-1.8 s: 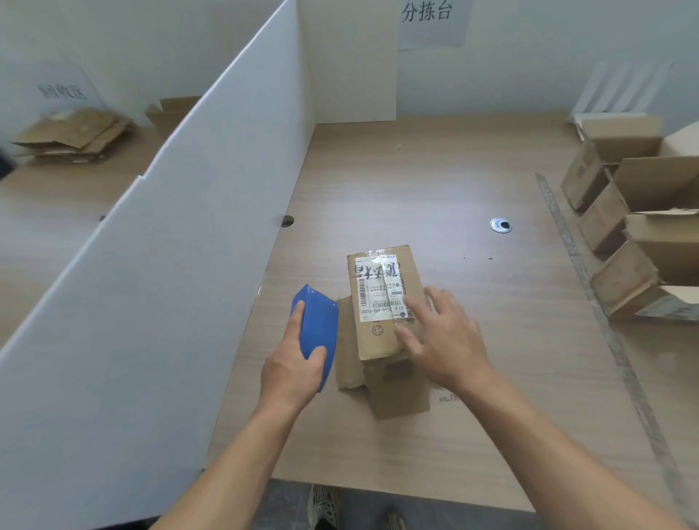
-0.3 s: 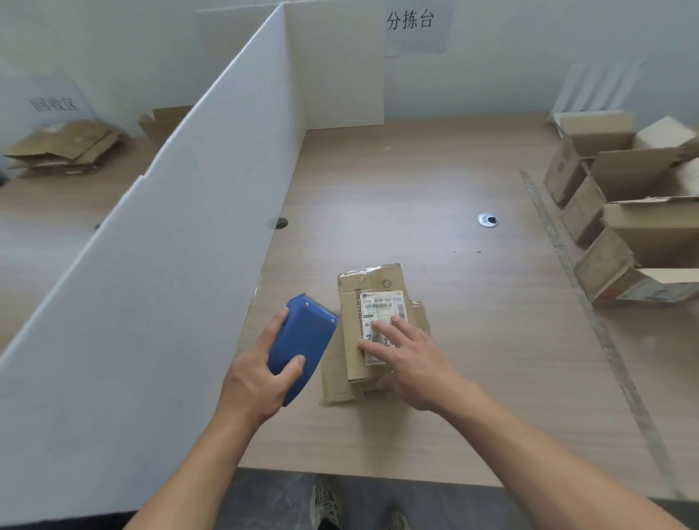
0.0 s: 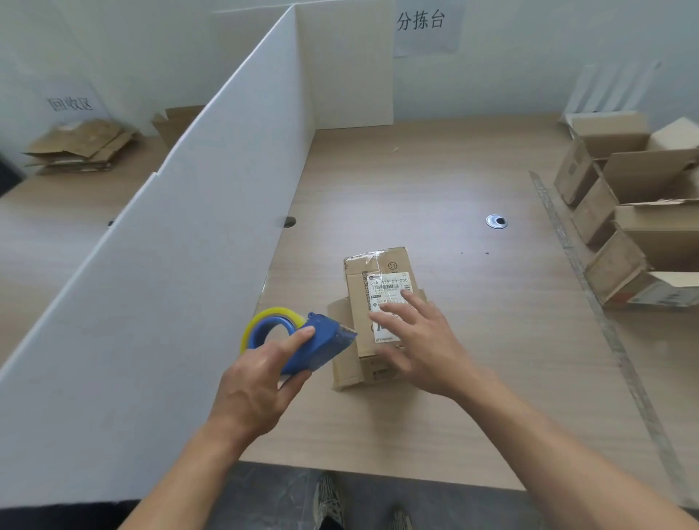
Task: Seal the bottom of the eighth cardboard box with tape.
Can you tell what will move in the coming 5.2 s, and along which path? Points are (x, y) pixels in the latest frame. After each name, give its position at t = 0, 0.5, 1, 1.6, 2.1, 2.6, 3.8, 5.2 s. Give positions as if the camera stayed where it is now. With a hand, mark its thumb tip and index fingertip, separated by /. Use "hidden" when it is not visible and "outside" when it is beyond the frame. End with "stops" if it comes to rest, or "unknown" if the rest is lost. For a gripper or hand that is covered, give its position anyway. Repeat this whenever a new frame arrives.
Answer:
blue tape dispenser with yellow roll: (297, 341) (316, 344) (309, 370) (313, 361) (315, 353) (318, 350) (278, 342) (269, 368)
cardboard box with shipping label: (377, 317) (388, 313) (388, 313) (388, 313) (379, 300) (373, 294) (373, 293) (391, 318)
left hand: (309, 370)/(309, 324) (323, 386)/(340, 347) (292, 389)/(316, 335) (312, 361)/(334, 324) (314, 353)/(339, 321) (316, 353)/(336, 319) (291, 351)/(277, 315) (354, 339)/(353, 341)
right hand: (376, 345)/(370, 312) (372, 348)/(358, 339) (462, 324)/(457, 332) (435, 331)/(430, 326) (410, 341)/(411, 324) (416, 342)/(410, 292) (355, 350)/(365, 323) (402, 348)/(410, 356)

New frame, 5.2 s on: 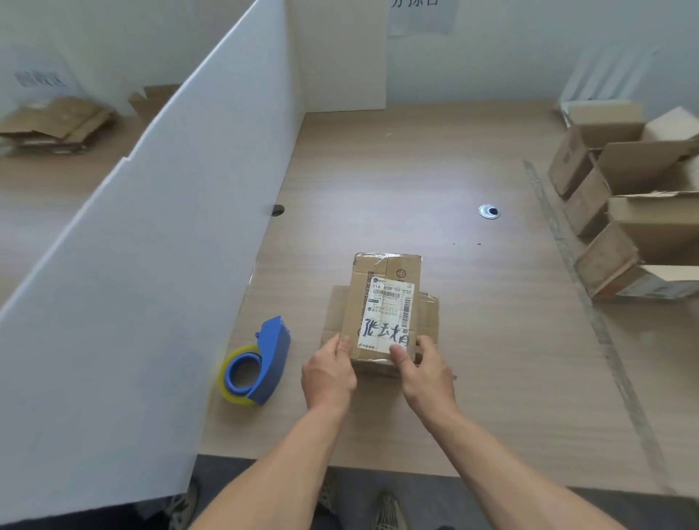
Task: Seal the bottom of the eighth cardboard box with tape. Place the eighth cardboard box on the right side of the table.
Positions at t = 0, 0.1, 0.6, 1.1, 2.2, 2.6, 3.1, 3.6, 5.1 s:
cardboard box with shipping label: (382, 314) (383, 314) (383, 318) (390, 360) (382, 363) (380, 361) (373, 356) (374, 357) (395, 499)
left hand: (343, 334)/(342, 335) (340, 334)/(344, 343) (331, 342)/(327, 329) (329, 329)/(328, 315) (318, 351)/(314, 335) (319, 358)/(314, 343) (351, 332)/(314, 334) (309, 332)/(322, 348) (260, 519)/(293, 419)
right hand: (393, 343)/(401, 350) (401, 343)/(401, 348) (404, 348)/(394, 351) (442, 321)/(438, 316) (449, 358)/(442, 338) (443, 353)/(436, 361) (404, 325)/(426, 336) (432, 321)/(432, 350) outside

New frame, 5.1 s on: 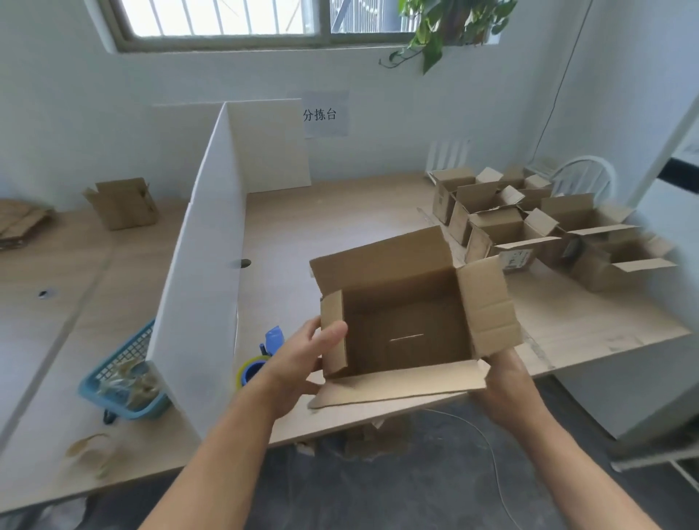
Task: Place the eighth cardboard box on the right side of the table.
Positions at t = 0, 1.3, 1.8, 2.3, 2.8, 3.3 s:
cardboard box with shipping label: (406, 322) (545, 335) (654, 293) (646, 301) (575, 269) (578, 261)
left hand: (355, 319)/(340, 320) (467, 335)/(478, 324) (563, 281)/(557, 281) (554, 274)/(551, 269) (515, 252)/(510, 250) (532, 275)/(520, 272)
right hand: (458, 374)/(471, 363) (546, 411)/(529, 356) (646, 373)/(638, 325) (638, 348)/(625, 315) (583, 307)/(568, 283) (581, 300)/(562, 274)

